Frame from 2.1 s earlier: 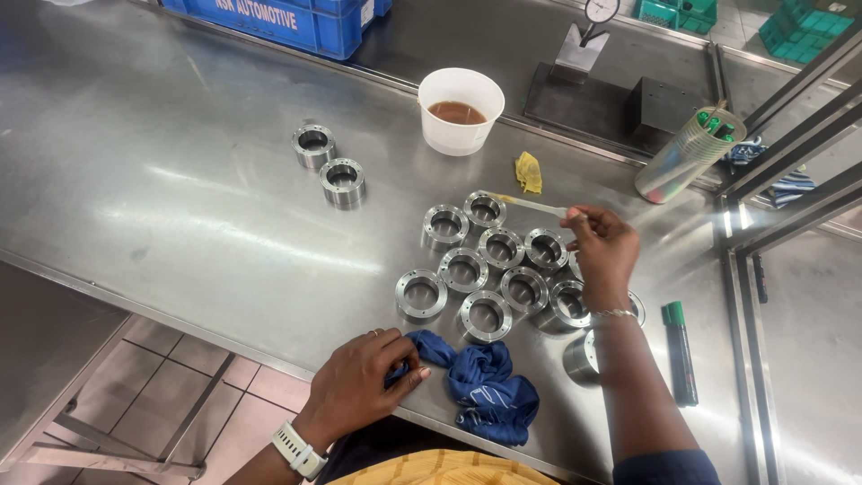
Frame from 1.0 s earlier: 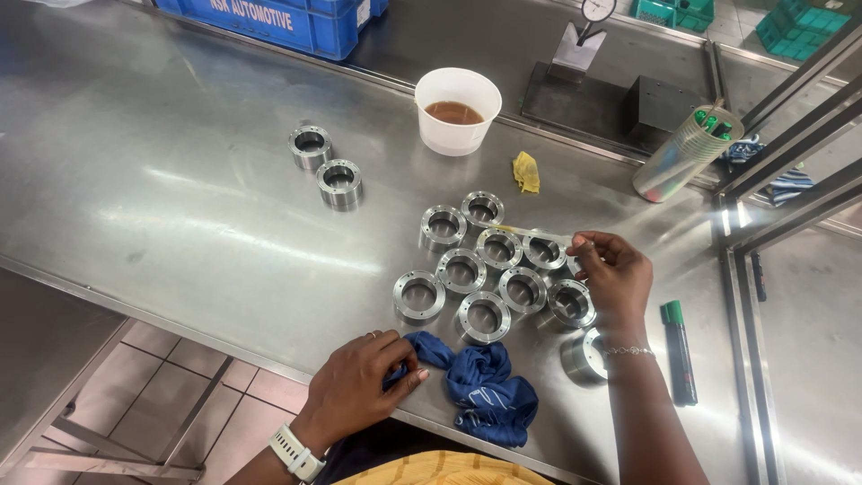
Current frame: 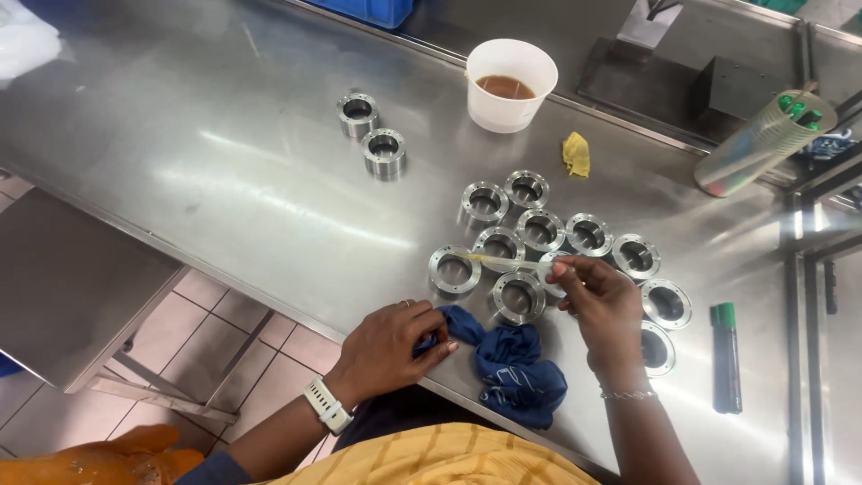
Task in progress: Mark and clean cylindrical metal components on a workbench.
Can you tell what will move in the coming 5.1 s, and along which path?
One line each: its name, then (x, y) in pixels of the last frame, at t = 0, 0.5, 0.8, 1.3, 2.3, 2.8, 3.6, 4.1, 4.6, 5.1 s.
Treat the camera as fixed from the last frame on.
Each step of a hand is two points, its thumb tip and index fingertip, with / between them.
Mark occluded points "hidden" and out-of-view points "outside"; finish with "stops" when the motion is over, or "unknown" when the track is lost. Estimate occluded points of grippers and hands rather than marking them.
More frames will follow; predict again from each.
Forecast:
clear plastic dropper pipette: (509, 261) (500, 265) (534, 267) (534, 269) (543, 291) (569, 307) (590, 297) (599, 306) (602, 327) (637, 312)
right hand: (560, 267)/(556, 264) (548, 268)/(546, 263) (584, 274)/(582, 269) (586, 277)/(585, 273) (597, 299)/(594, 292) (625, 318)/(624, 310) (643, 309)/(642, 303) (659, 321)/(657, 314) (661, 341)/(660, 333) (692, 332)/(694, 327)

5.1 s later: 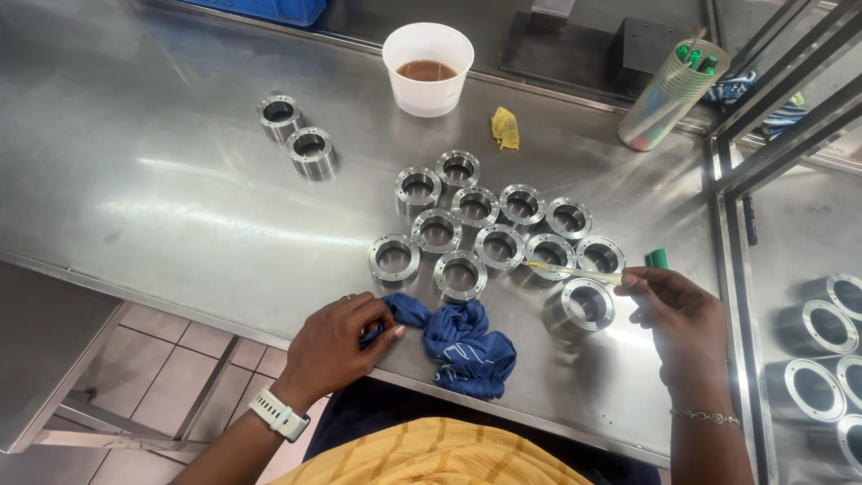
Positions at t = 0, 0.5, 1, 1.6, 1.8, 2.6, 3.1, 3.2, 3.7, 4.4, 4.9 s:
clear plastic dropper pipette: (576, 271) (579, 275) (568, 246) (541, 251) (539, 252) (577, 203) (563, 209) (561, 219) (568, 221) (600, 223) (613, 220)
right hand: (625, 281)/(628, 275) (629, 282)/(631, 276) (616, 252)/(618, 250) (590, 256)/(590, 251) (587, 254)/(588, 250) (618, 211)/(619, 209) (619, 220)/(619, 218) (614, 227)/(616, 223) (622, 235)/(624, 230) (648, 236)/(648, 234) (660, 230)/(661, 229)

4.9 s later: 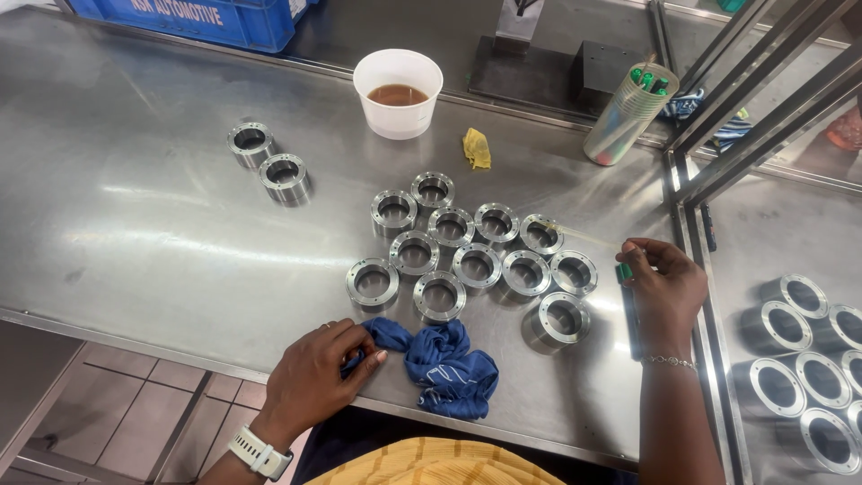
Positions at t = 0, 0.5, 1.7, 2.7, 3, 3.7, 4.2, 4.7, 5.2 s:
clear plastic dropper pipette: (585, 237) (606, 248) (590, 261) (596, 268) (595, 275) (572, 276) (566, 280) (565, 279) (594, 285)
right hand: (628, 245)/(629, 244) (653, 257)/(655, 255) (638, 273)/(639, 269) (646, 279)/(647, 276) (645, 287)/(648, 282) (626, 287)/(627, 281) (619, 288)/(623, 283) (615, 289)/(619, 282) (652, 295)/(652, 287)

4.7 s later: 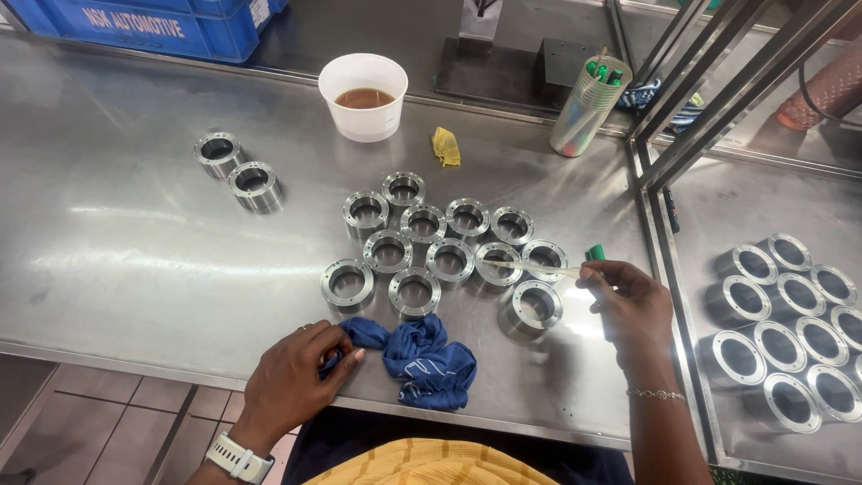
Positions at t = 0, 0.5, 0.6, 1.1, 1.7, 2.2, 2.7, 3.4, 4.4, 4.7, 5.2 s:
clear plastic dropper pipette: (536, 268) (564, 272) (577, 279) (573, 284) (587, 267) (585, 270) (617, 265) (624, 281) (620, 288) (621, 288) (604, 211)
right hand: (583, 274)/(588, 268) (618, 277)/(619, 270) (628, 283)/(630, 278) (622, 288)/(622, 282) (638, 274)/(640, 270) (637, 276)/(640, 273) (663, 272)/(664, 269) (676, 289)/(679, 284) (676, 294)/(679, 289) (676, 294)/(681, 290) (662, 218)/(661, 214)

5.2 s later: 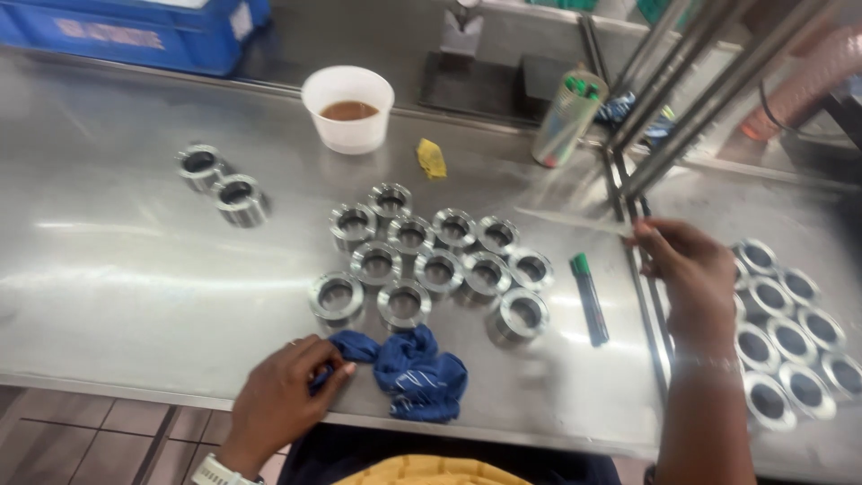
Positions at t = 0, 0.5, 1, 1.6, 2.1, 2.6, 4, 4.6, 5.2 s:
clear plastic dropper pipette: (585, 222) (381, 109) (390, 114) (601, 294) (609, 347) (607, 345) (578, 334) (569, 334) (522, 313)
left hand: (352, 367)/(333, 363) (358, 360)/(336, 363) (358, 361)/(335, 365) (353, 367)/(330, 371) (435, 411)/(416, 404) (437, 415)/(418, 405) (436, 414)/(418, 404) (435, 415)/(418, 405) (437, 418)/(412, 411)
right hand: (640, 229)/(638, 225) (403, 97)/(409, 95) (413, 103)/(420, 106) (660, 297)/(651, 293) (676, 361)/(670, 356) (671, 356)/(665, 348) (638, 342)/(636, 334) (626, 342)/(625, 337) (579, 317)/(571, 313)

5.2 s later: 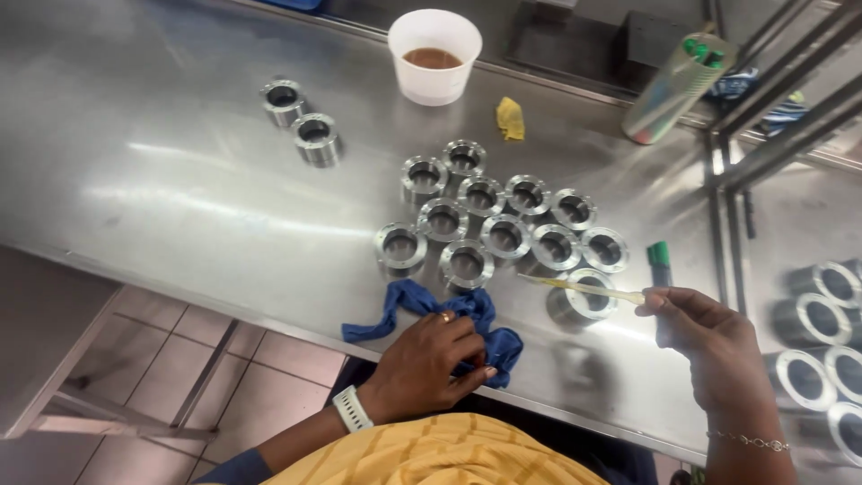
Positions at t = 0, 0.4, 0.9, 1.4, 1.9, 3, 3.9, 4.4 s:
clear plastic dropper pipette: (593, 288) (569, 282) (653, 292) (589, 274) (585, 272) (581, 241) (551, 246) (530, 82)
right hand: (658, 303)/(648, 297) (616, 297)/(616, 290) (719, 313)/(715, 311) (645, 286)/(643, 282) (641, 284)/(644, 279) (629, 250)/(632, 248) (607, 253)/(606, 248) (584, 90)/(582, 91)

